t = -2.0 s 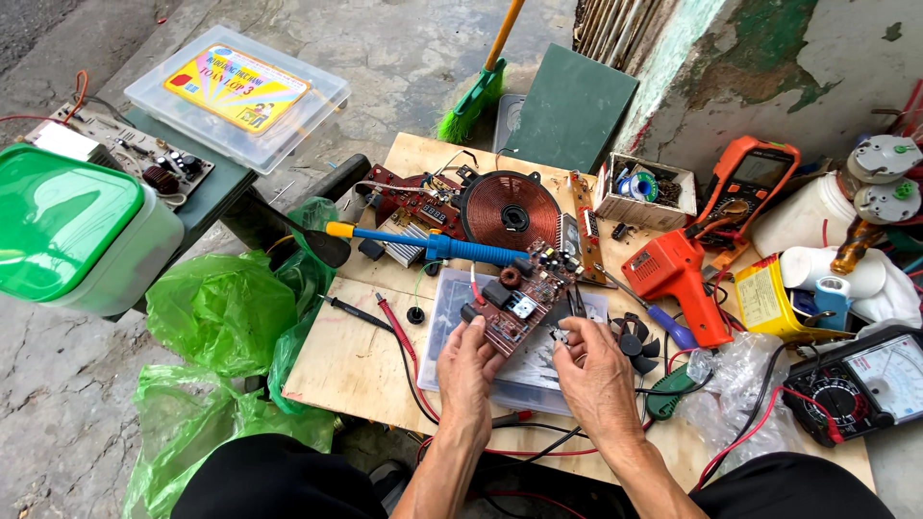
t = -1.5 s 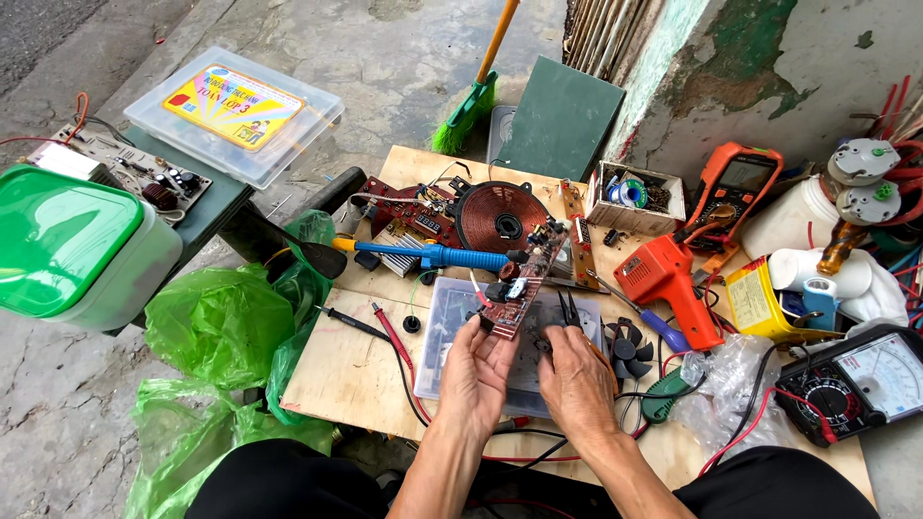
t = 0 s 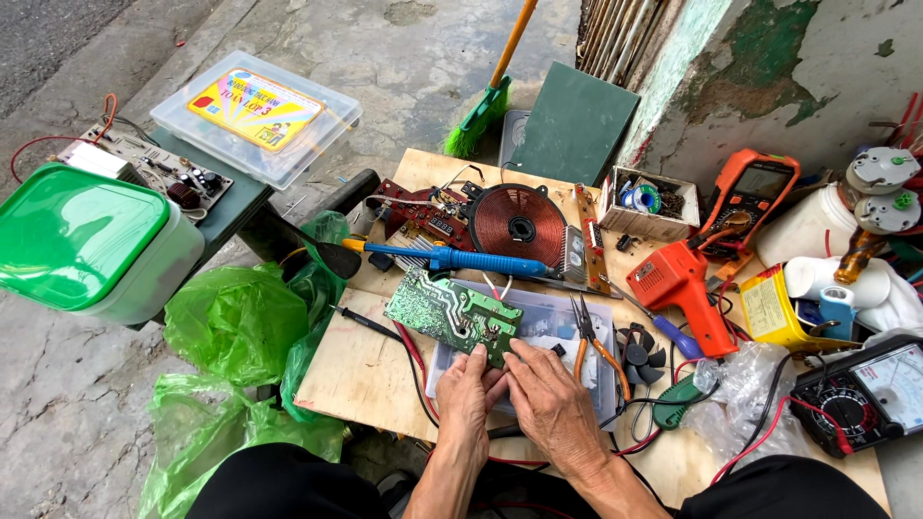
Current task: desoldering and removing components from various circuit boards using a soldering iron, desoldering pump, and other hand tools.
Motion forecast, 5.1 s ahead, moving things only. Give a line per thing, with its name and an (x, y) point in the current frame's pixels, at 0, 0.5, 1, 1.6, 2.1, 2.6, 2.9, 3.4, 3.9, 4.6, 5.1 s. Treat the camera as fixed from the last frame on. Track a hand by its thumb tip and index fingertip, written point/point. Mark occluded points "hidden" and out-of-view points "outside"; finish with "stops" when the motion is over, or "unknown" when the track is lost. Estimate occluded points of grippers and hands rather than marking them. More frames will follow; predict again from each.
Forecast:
green and brown circuit board: (453, 314) (455, 316) (451, 315) (451, 314) (453, 316) (471, 321) stops
orange soldering gun: (676, 287) (676, 287) (681, 283) (671, 278) (714, 247) (677, 268) (672, 273) (655, 272) (670, 277) stops
blue desoldering pump with yellow plunger: (441, 258) (441, 258) (441, 258) (441, 258) (441, 258) (441, 258) (445, 251) (443, 239) (502, 228) (566, 278) (558, 281)
left hand: (480, 346)/(484, 359) (485, 350)/(492, 360) (501, 354)/(521, 375) (525, 358)/(538, 389) (532, 365)/(539, 393) (425, 255)/(418, 260) (427, 226)/(398, 256) (417, 223)/(418, 248) (485, 192)/(470, 248) (483, 219)/(508, 214) (538, 288)/(552, 257)
right hand: (512, 374)/(505, 351) (517, 375)/(509, 353) (694, 323)/(706, 297) (672, 316)/(702, 281) (716, 293)/(746, 264) (692, 307)/(712, 269) (688, 316)/(704, 280) (664, 310)/(691, 278) (594, 299)/(608, 240) (557, 314)/(559, 344) (616, 268)/(583, 258)

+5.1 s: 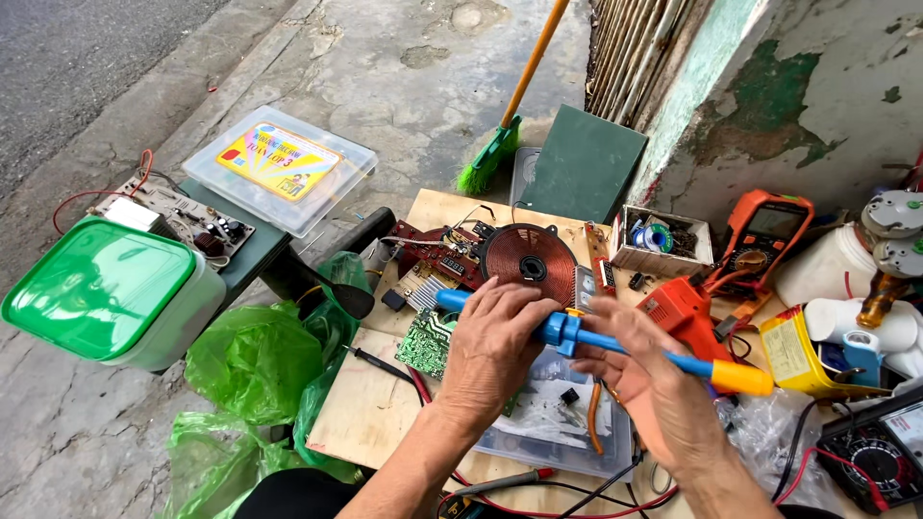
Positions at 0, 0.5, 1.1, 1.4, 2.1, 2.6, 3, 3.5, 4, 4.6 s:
orange soldering gun: (682, 314) (682, 314) (682, 314) (682, 314) (682, 314) (682, 314) (682, 314) (682, 314) (676, 315) (792, 271)
blue desoldering pump with yellow plunger: (564, 330) (477, 329) (490, 359) (497, 373) (532, 398) (529, 394) (529, 374) (422, 325) (328, 326) (343, 332)
left hand: (545, 335)/(558, 306) (413, 270)/(429, 272) (392, 290)/(412, 291) (408, 298)/(417, 290) (451, 307)/(464, 303) (446, 304)/(452, 297) (451, 303)/(470, 311) (467, 334)/(457, 337) (399, 326)/(343, 298) (362, 300)/(364, 302)
right hand: (621, 320)/(589, 305) (540, 424)/(523, 348) (632, 358)/(547, 376) (618, 362)/(553, 372) (571, 350)/(517, 379) (559, 355)/(512, 375) (489, 397)/(495, 322) (477, 373)/(490, 290) (685, 356)/(714, 330) (762, 307)/(761, 280)

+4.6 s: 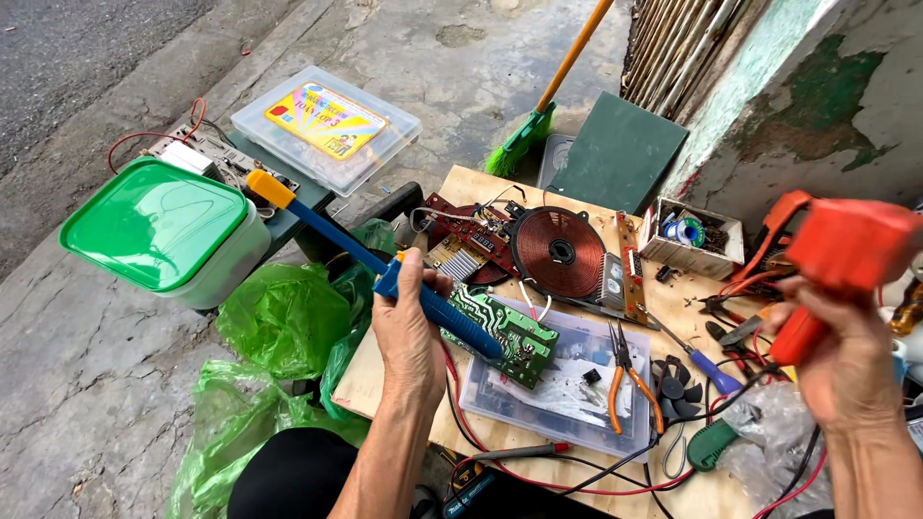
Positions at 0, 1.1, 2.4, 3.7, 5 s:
orange soldering gun: (841, 262) (799, 240) (784, 287) (633, 401) (628, 403)
blue desoldering pump with yellow plunger: (395, 281) (401, 291) (413, 281) (428, 284) (429, 286)
left hand: (411, 256)/(410, 260) (425, 259)/(424, 263) (438, 249)/(431, 258) (457, 251)/(447, 259) (455, 252)/(447, 258)
right hand: (807, 295)/(807, 270) (753, 260)/(750, 278) (718, 297)/(726, 278) (597, 429)/(605, 406) (595, 432)/(605, 426)

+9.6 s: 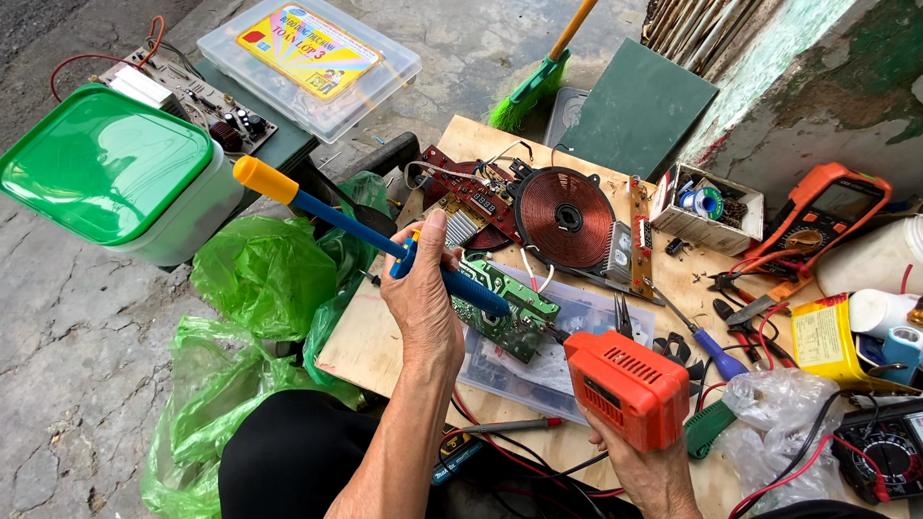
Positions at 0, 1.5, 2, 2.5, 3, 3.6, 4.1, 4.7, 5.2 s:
right hand: (583, 408)/(594, 393) (577, 415)/(588, 404) (576, 415)/(583, 407) (585, 406)/(594, 419) (582, 410)/(588, 410) (576, 406)/(583, 401) (573, 410)/(583, 405) (577, 413)/(584, 408) (573, 413)/(585, 392)

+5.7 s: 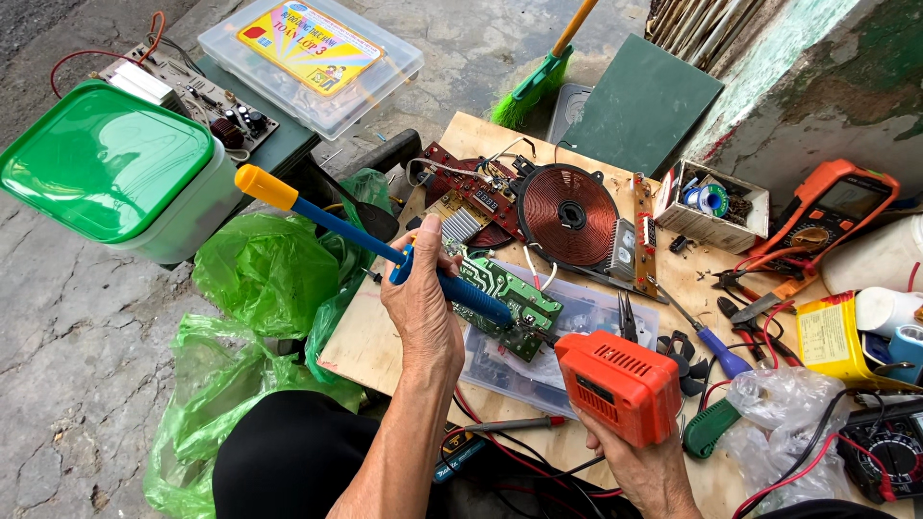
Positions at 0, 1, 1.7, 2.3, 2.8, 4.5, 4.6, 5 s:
orange soldering gun: (619, 383) (621, 384) (615, 384) (620, 386) (617, 386) (735, 397) (751, 384) (783, 346)
blue desoldering pump with yellow plunger: (405, 262) (405, 263) (409, 263) (412, 263) (411, 263) (373, 268) (375, 264) (388, 265)
left hand: (431, 227)/(427, 231) (428, 226)/(427, 233) (433, 229)/(430, 234) (437, 226)/(435, 233) (437, 226)/(435, 234) (392, 222)/(394, 240) (396, 222)/(395, 236) (428, 254)/(394, 234)
right hand: (581, 410)/(588, 408) (581, 408)/(586, 412) (577, 409)/(586, 420) (579, 406)/(586, 423) (578, 408)/(583, 412) (749, 403)/(752, 358) (737, 414)/(774, 385) (766, 373)/(799, 376)

